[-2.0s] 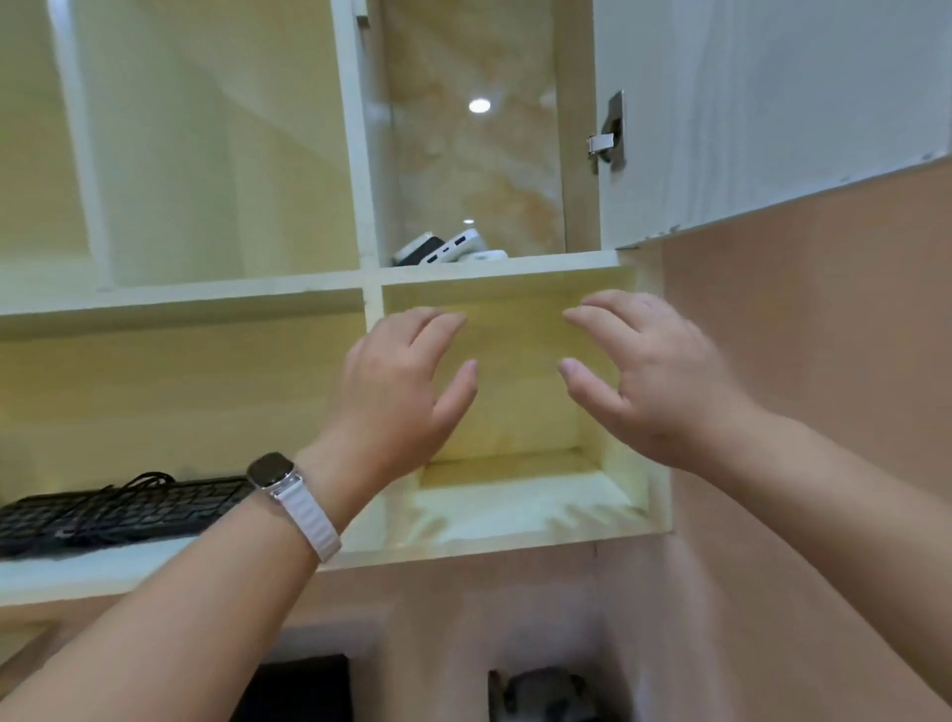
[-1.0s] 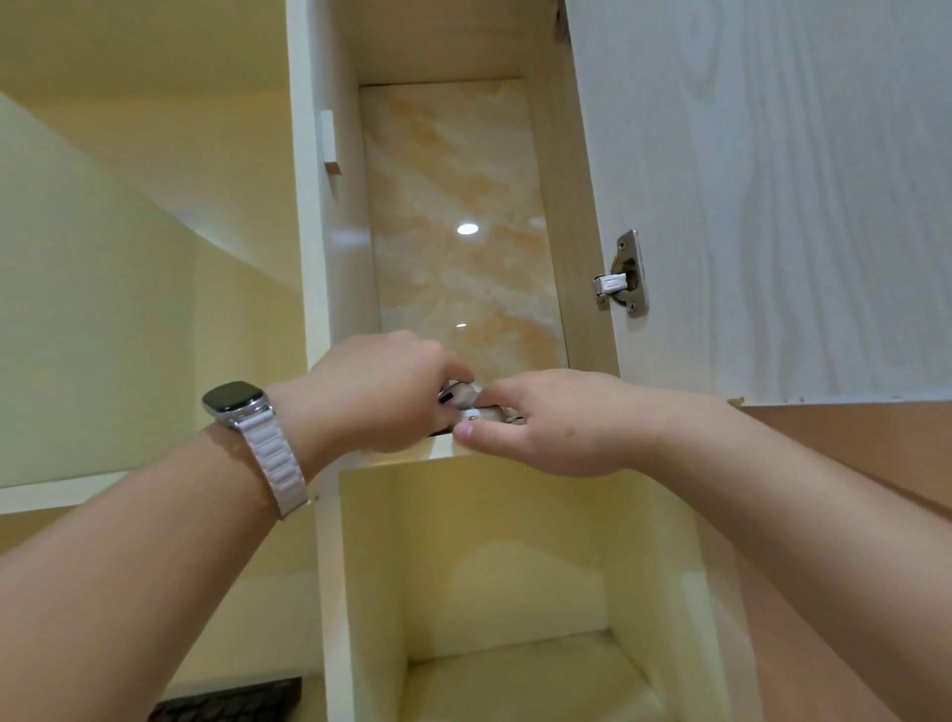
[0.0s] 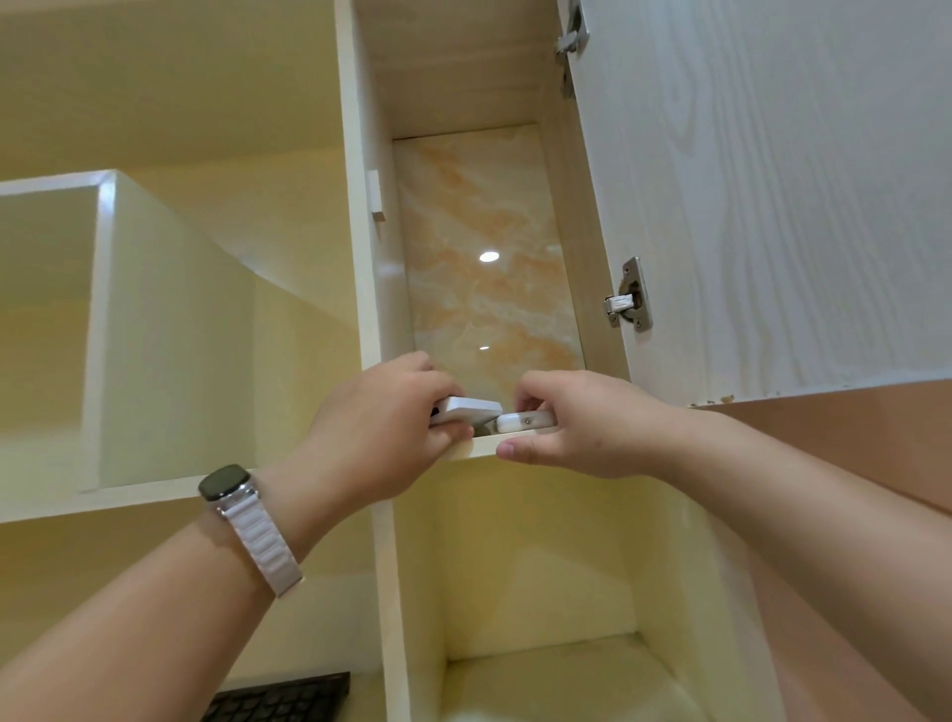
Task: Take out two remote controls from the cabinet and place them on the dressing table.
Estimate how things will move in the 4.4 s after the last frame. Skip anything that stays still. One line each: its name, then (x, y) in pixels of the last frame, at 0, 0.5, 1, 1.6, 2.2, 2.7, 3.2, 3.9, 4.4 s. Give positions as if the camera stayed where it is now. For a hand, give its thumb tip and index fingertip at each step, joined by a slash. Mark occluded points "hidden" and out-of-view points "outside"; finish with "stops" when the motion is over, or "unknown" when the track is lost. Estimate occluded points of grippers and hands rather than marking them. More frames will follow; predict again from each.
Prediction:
white power bank: (466, 409) (458, 421) (462, 435) (503, 540) outside outside hidden hidden hidden
white remote with red keypad: (521, 421) (522, 416) (540, 416) (625, 467) outside outside hidden hidden hidden
left hand: (473, 413)/(468, 396) (444, 426)/(428, 419) (422, 468)/(441, 435) (502, 573)/(517, 565) outside outside unknown
right hand: (495, 446)/(521, 421) (514, 414)/(529, 421) (544, 425)/(551, 399) (631, 514)/(658, 515) outside outside unknown

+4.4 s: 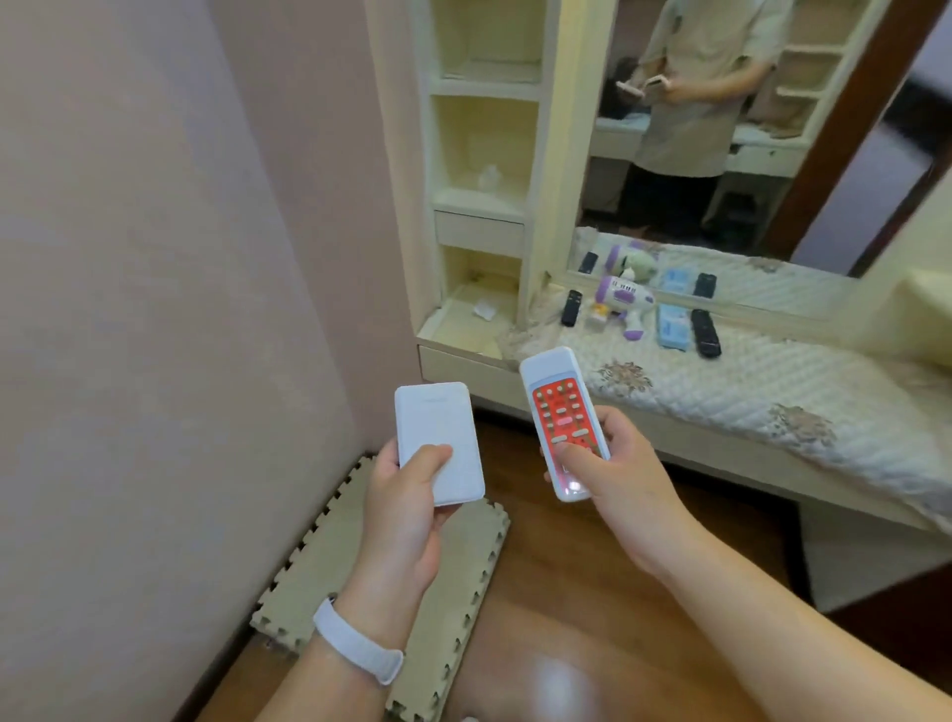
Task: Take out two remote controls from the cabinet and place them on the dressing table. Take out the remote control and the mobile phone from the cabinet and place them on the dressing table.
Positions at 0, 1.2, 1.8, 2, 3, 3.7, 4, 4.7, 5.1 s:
white power bank: (440, 442) (788, 305) (791, 303) (772, 304) (747, 324) (770, 307) hidden hidden hidden
white remote with red keypad: (565, 423) (890, 331) (872, 332) (855, 330) (771, 343) (795, 321) hidden hidden hidden
left hand: (444, 450)/(429, 423) (782, 310)/(786, 294) (789, 306)/(788, 296) (774, 304)/(768, 302) (745, 328)/(739, 326) (762, 311)/(750, 303) (754, 295)/(732, 286) (617, 382)/(581, 364) (522, 633)/(451, 618)
right hand: (554, 442)/(561, 423) (876, 340)/(882, 332) (863, 337)/(867, 333) (848, 332)/(852, 329) (769, 342)/(772, 344) (792, 310)/(785, 310) (784, 286)/(769, 289) (641, 350)/(602, 331) (527, 534)/(463, 511)

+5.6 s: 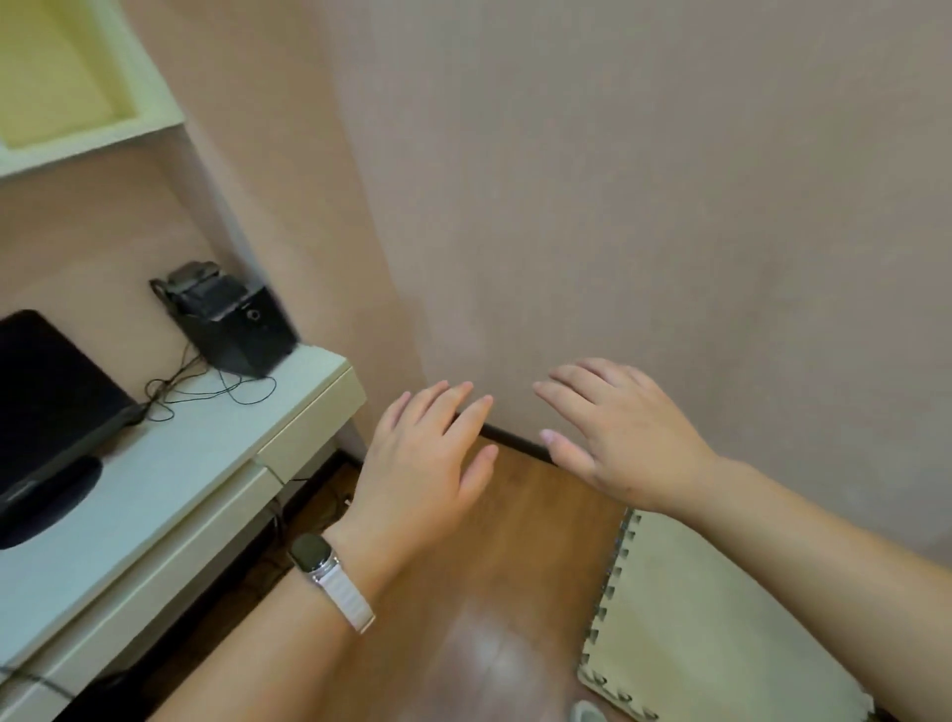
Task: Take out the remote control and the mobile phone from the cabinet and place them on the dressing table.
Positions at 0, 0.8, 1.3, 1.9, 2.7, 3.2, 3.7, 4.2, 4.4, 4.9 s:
left hand: (486, 447)/(479, 401) (305, 342)/(285, 317) (143, 296)/(133, 275) (73, 215)/(58, 193) outside outside outside outside outside outside
right hand: (546, 432)/(546, 392) (354, 312)/(346, 295) (188, 273)/(191, 258) (106, 192)/(107, 175) outside outside outside outside outside outside

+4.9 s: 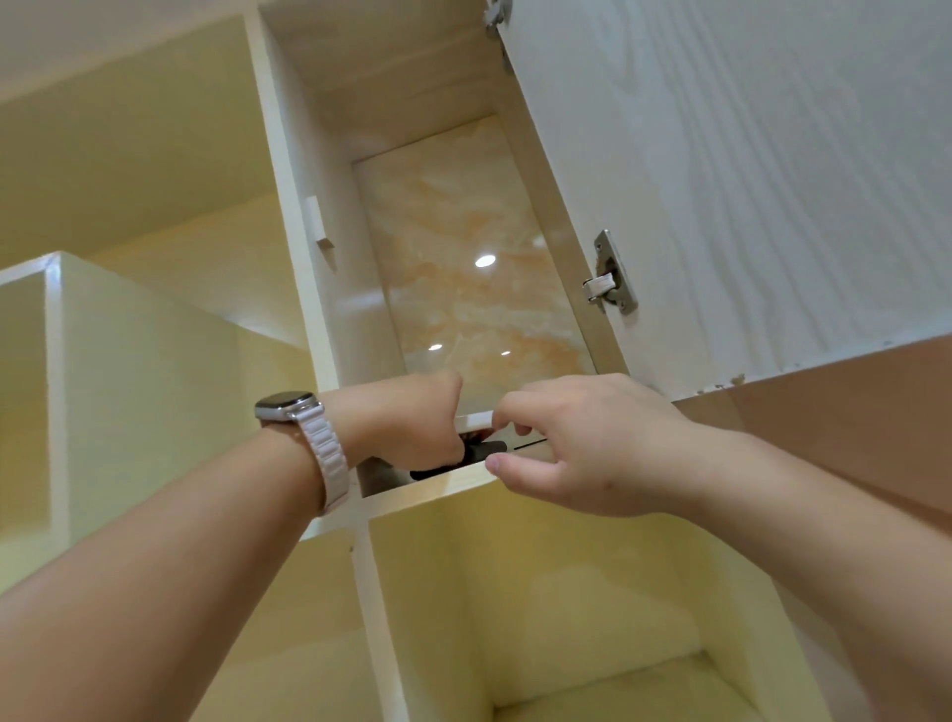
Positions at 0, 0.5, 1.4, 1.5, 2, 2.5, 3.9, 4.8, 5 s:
white and red remote with display: (473, 423) (446, 372) (193, 482) (196, 489) (248, 506) (359, 573) hidden hidden hidden
black mobile phone: (464, 457) (464, 457) (499, 449) (498, 450) (441, 462) (540, 423) hidden hidden hidden
left hand: (454, 442)/(450, 424) (421, 404)/(416, 421) (254, 502)/(243, 476) (255, 509)/(244, 484) (315, 521)/(294, 495) (407, 609)/(409, 558) unknown
right hand: (485, 454)/(490, 428) (493, 439)/(491, 418) (430, 464)/(465, 470) (448, 455)/(470, 463) (445, 447)/(460, 470) (592, 457)/(594, 442) unknown

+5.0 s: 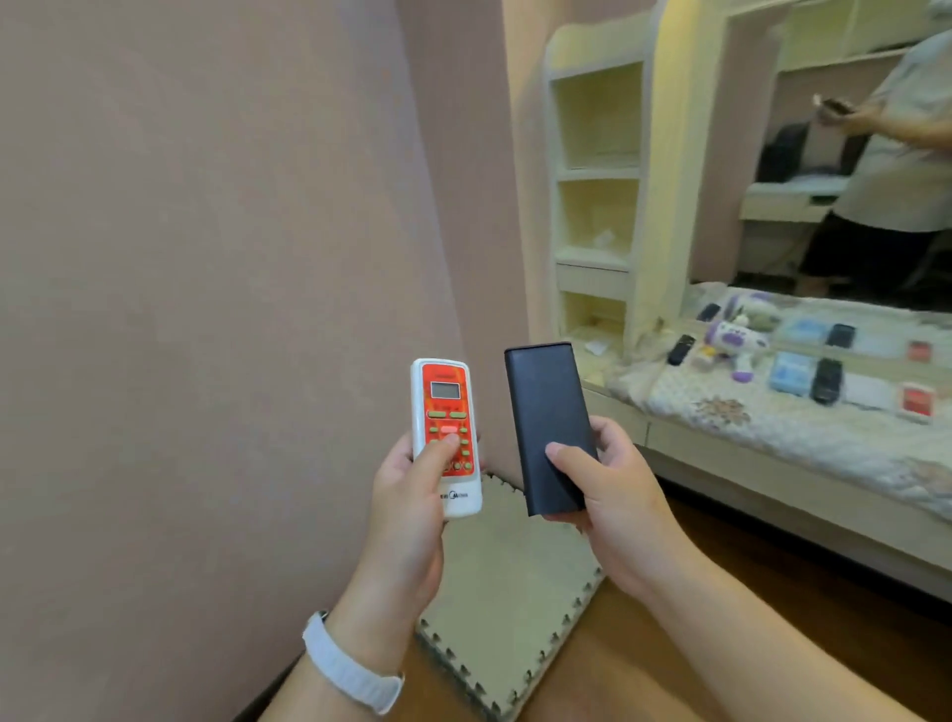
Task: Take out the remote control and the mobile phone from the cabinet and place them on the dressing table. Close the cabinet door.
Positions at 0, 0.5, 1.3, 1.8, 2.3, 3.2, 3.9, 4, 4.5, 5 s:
white and red remote with display: (446, 436) (691, 369) (854, 337) outside outside outside outside stops
black mobile phone: (552, 427) (803, 398) outside outside outside outside outside outside stops
left hand: (454, 438)/(465, 423) (700, 366)/(709, 357) (863, 334)/(871, 330) outside outside outside outside outside outside/(929, 333) (807, 351)/(772, 336)
right hand: (548, 440)/(556, 417) (795, 404)/(815, 388) outside outside outside outside outside outside outside (847, 326)/(818, 320)

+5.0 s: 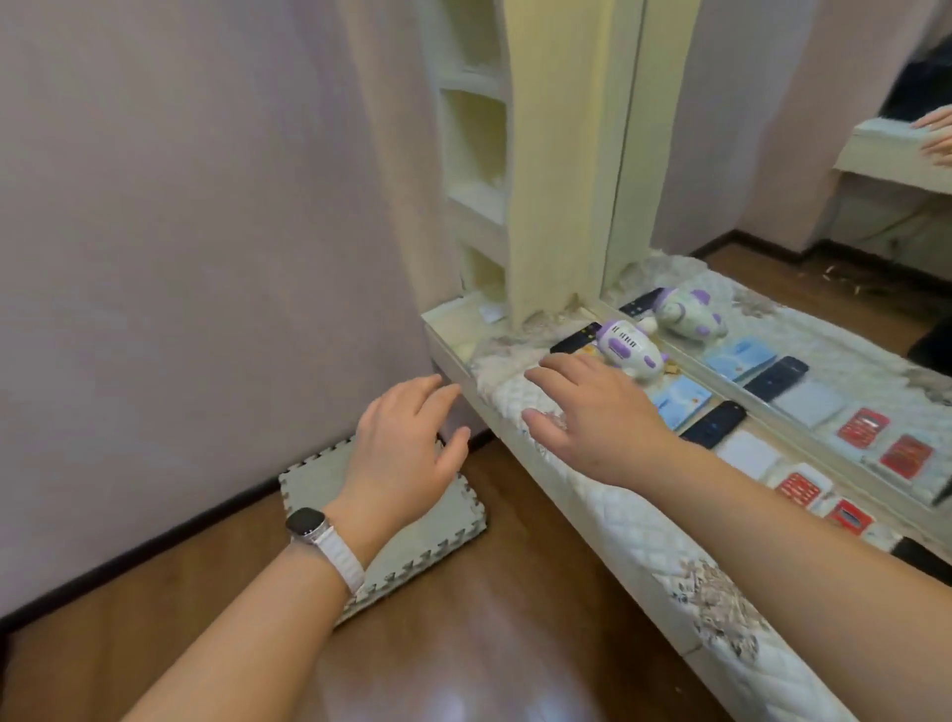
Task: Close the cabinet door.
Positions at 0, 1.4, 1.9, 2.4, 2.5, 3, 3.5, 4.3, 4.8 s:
left hand: (461, 430)/(451, 392) outside outside outside outside outside outside unknown
right hand: (528, 411)/(535, 385) outside outside outside outside outside outside unknown

